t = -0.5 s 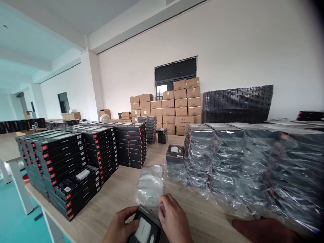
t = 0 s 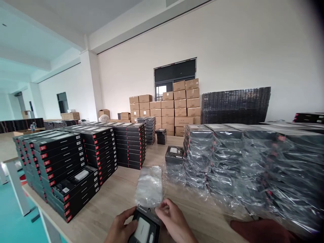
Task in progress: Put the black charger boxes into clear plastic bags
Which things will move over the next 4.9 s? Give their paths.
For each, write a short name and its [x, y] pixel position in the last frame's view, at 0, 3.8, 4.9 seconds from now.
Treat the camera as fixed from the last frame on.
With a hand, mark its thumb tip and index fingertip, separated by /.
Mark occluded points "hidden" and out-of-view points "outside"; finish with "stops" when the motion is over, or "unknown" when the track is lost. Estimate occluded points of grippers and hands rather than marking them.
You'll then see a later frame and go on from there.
black charger box: [144, 229] [163, 203] [175, 148]
clear plastic bag: [149, 199] [162, 210] [175, 151]
right hand: [157, 207]/[159, 209] [172, 188]/[173, 195] [155, 220]/[149, 220]

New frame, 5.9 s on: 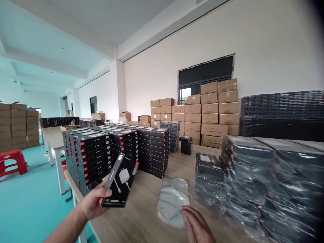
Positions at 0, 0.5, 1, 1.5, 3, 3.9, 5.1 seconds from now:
black charger box: [119, 180] [143, 217] [162, 234] outside outside outside outside
clear plastic bag: [173, 201] [173, 200] [174, 198] [170, 203] [169, 209] [170, 209] [166, 209]
left hand: [112, 193]/[124, 174] [129, 194]/[154, 198] [156, 211]/[162, 205] [163, 220]/[168, 231] [169, 232]/[165, 241] [168, 235]/[168, 237] [166, 238]/[164, 238]
right hand: [182, 218]/[177, 209] [174, 208]/[176, 211] [188, 204]/[188, 211] [177, 223]/[175, 228] [171, 232]/[173, 242] [171, 234]/outside [168, 231]/[169, 234]

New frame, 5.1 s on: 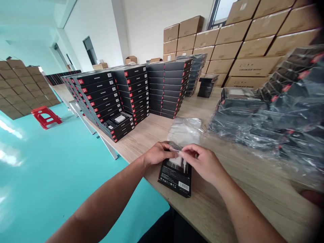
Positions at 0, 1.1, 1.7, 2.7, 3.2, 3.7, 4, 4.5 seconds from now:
black charger box: [177, 170] [177, 170] [173, 192] [170, 180] [170, 175] [168, 169] [172, 165] [177, 157]
clear plastic bag: [183, 137] [191, 135] [190, 137] [193, 137] [190, 138] [190, 138] [191, 136] [182, 145]
left hand: [181, 155]/[178, 155] [172, 159]/[171, 139] [175, 178]/[172, 161] [172, 164]/[166, 154] [172, 155]/[173, 149] [167, 149]/[167, 142] [171, 148]/[172, 145] [170, 141]/[170, 137]
right hand: [183, 151]/[183, 153] [214, 146]/[211, 144] [187, 152]/[188, 154] [190, 154]/[186, 154] [195, 154]/[190, 152] [195, 156]/[191, 157] [196, 149]/[193, 153] [196, 143]/[195, 149]

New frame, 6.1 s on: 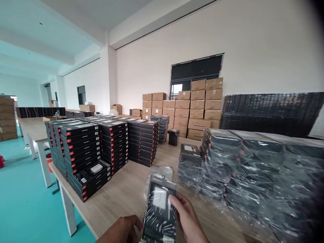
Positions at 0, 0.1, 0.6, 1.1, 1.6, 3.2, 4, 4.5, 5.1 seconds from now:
black charger box: [160, 211] [165, 208] [155, 166] [194, 148] stops
black charger box: [92, 173] [92, 173] [92, 173] [92, 173] [99, 171] [143, 199] [155, 197] [152, 203] [147, 211]
clear plastic bag: [160, 209] [164, 212] [155, 176] [193, 151] stops
dark red cloth: hidden hidden hidden hidden hidden hidden [150, 212] [190, 219] [251, 229]
left hand: outside/[142, 232] outside/[141, 223] [160, 184]/[156, 174] [190, 153]/[182, 157] [105, 176]/[106, 165] [135, 181]/[154, 183] [140, 197]/[152, 189] unknown
right hand: [169, 196]/[165, 194] [172, 192]/[168, 192] [153, 208]/[151, 212] [158, 215]/[154, 218] [154, 206]/[150, 212] unknown

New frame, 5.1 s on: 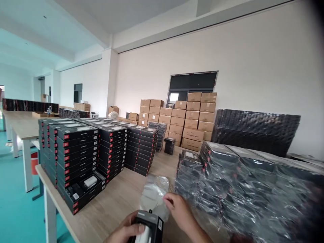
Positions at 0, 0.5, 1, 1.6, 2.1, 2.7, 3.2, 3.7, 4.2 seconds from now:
black charger box: [147, 229] [148, 224] [151, 236] outside [143, 236] [152, 241] [148, 238] [151, 238] [147, 232]
clear plastic bag: [155, 194] [155, 197] [158, 205] [161, 208] [160, 204] [160, 208] [160, 206] [160, 205] [157, 204]
left hand: [142, 227]/[150, 215] [145, 231]/[147, 216] [155, 225]/[153, 231] [157, 232]/[150, 238] [138, 229]/[139, 211] outside/[142, 223] [148, 230]/[148, 222] [149, 225]/[151, 224] [144, 216]/[143, 209]
right hand: [166, 202]/[164, 206] [162, 190]/[162, 199] unknown

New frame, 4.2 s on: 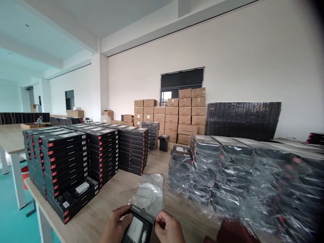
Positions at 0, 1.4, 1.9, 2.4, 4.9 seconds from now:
black charger box: [138, 228] hidden hidden [151, 213] hidden
clear plastic bag: [147, 199] hidden hidden [150, 213] [143, 187]

